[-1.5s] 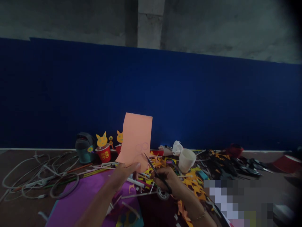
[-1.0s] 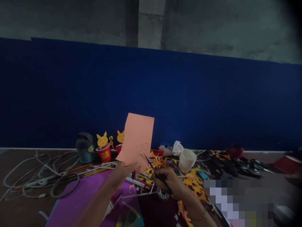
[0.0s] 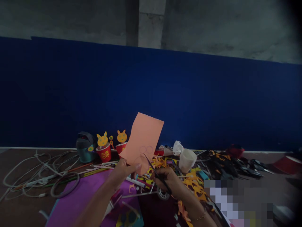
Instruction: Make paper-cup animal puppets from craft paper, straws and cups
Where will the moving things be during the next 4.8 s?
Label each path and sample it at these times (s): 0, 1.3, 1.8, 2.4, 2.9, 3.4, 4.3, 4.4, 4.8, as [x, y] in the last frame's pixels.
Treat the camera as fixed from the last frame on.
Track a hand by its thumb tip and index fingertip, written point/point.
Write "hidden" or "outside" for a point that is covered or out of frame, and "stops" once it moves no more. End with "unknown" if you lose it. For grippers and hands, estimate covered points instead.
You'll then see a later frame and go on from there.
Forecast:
peach craft paper sheet: [143, 142] [147, 141] [151, 142] [155, 143] [156, 145] [157, 150] stops
left hand: [142, 164]/[138, 170] [146, 163]/[143, 174] [148, 165]/[143, 173] [146, 166]/[140, 175] stops
right hand: [154, 182]/[150, 181] [149, 181]/[150, 179] [150, 181]/[153, 176] [151, 184]/[155, 178] [151, 185]/[154, 178] [146, 180]/[145, 180] [145, 183]/[145, 185] [145, 183]/[144, 183] [145, 182]/[144, 183]

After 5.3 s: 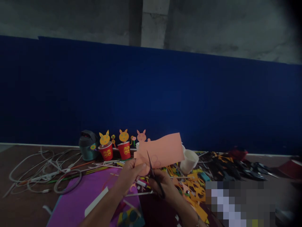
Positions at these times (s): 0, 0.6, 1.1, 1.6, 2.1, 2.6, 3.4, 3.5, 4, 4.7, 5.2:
peach craft paper sheet: [159, 152] [161, 153] [162, 157] [163, 161] [163, 160] [165, 161] [165, 164] [165, 164] [163, 162] [164, 165] [164, 166]

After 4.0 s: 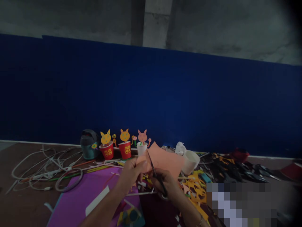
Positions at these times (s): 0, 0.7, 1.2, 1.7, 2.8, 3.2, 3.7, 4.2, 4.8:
peach craft paper sheet: [164, 162] [165, 165] [165, 166] hidden [165, 168] [165, 168] [166, 168] [166, 169] [167, 171]
right hand: [148, 178]/[149, 181] [149, 180]/[152, 185] [149, 180]/[150, 183] [150, 180]/[152, 184] [150, 185]/[148, 185] [149, 182]/[152, 187] [149, 183]/[157, 187] [149, 183]/[154, 187] [149, 184]/[153, 188]

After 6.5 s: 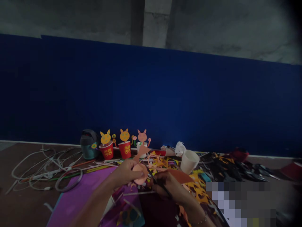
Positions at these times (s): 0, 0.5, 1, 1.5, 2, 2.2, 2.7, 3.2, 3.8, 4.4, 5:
black-handled scissors: [153, 178] [154, 175] [161, 167] [166, 165] [167, 165] [165, 167] [154, 173] [156, 171] [155, 170] stops
peach craft paper sheet: [173, 175] [163, 169] [163, 169] [162, 186] [158, 174] [156, 169] [150, 144] [153, 146] [152, 146] [156, 148] [157, 151]
round peach paper cutout: [140, 173] [141, 173] [150, 171] [138, 200] stops
left hand: [144, 174]/[142, 179] [145, 169]/[141, 177] [150, 170]/[148, 174] [138, 181]/[141, 180] unknown
right hand: [150, 188]/[155, 193] [151, 184]/[151, 187] [156, 171]/[159, 176] [160, 165]/[159, 166] [160, 166]/[159, 166] [158, 174]/[157, 171] [151, 187]/[150, 185] [150, 178]/[150, 178] [149, 176]/[153, 179] [150, 176]/[151, 178] [149, 176]/[149, 177]

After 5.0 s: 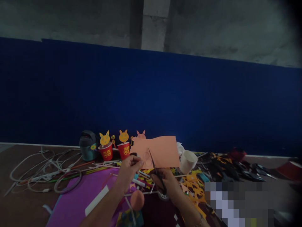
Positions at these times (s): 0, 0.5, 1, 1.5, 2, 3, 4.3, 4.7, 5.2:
black-handled scissors: [155, 169] [156, 170] [156, 169] [154, 172] [157, 170] [161, 166] [154, 171] [154, 172] [156, 170]
peach craft paper sheet: [156, 152] [158, 153] [159, 154] [154, 155] [158, 160] [148, 191] stops
left hand: [146, 161]/[142, 163] [145, 161]/[142, 163] [149, 166]/[146, 176] [140, 157]/[141, 164] [144, 162]/[144, 167] [147, 167]/[148, 171] [145, 161]/[146, 160] [146, 163]/[147, 166] [147, 165]/[146, 168]
right hand: [149, 176]/[149, 178] [150, 178]/[150, 178] [150, 171]/[154, 182] [150, 177]/[147, 179] [152, 174]/[152, 177] [156, 170]/[157, 174] [150, 179]/[150, 181] [149, 179]/[150, 182] [150, 175]/[153, 179]

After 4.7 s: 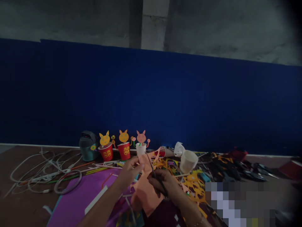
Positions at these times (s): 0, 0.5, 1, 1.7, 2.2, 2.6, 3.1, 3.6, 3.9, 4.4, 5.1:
black-handled scissors: [154, 172] [155, 170] [160, 166] [153, 172] stops
small peach paper piece with drawn circles: [145, 161] [146, 164] [153, 163] [148, 160] [149, 160] [149, 160] [149, 160] [149, 161] stops
left hand: [146, 163]/[146, 166] [147, 165]/[146, 168] [153, 169]/[150, 172] [145, 162]/[144, 164] [145, 161]/[144, 163] [146, 161]/[144, 164] [145, 161]/[144, 165] [146, 162]/[143, 166] [145, 162]/[143, 166] stops
right hand: [149, 179]/[150, 182] [149, 175]/[153, 179] [154, 169]/[156, 176] [149, 181]/[147, 176] [148, 180]/[148, 180] [148, 179]/[149, 182] [148, 180]/[149, 182] [148, 181]/[149, 185] [148, 181]/[150, 185] [149, 182]/[150, 185] [150, 183]/[152, 186]

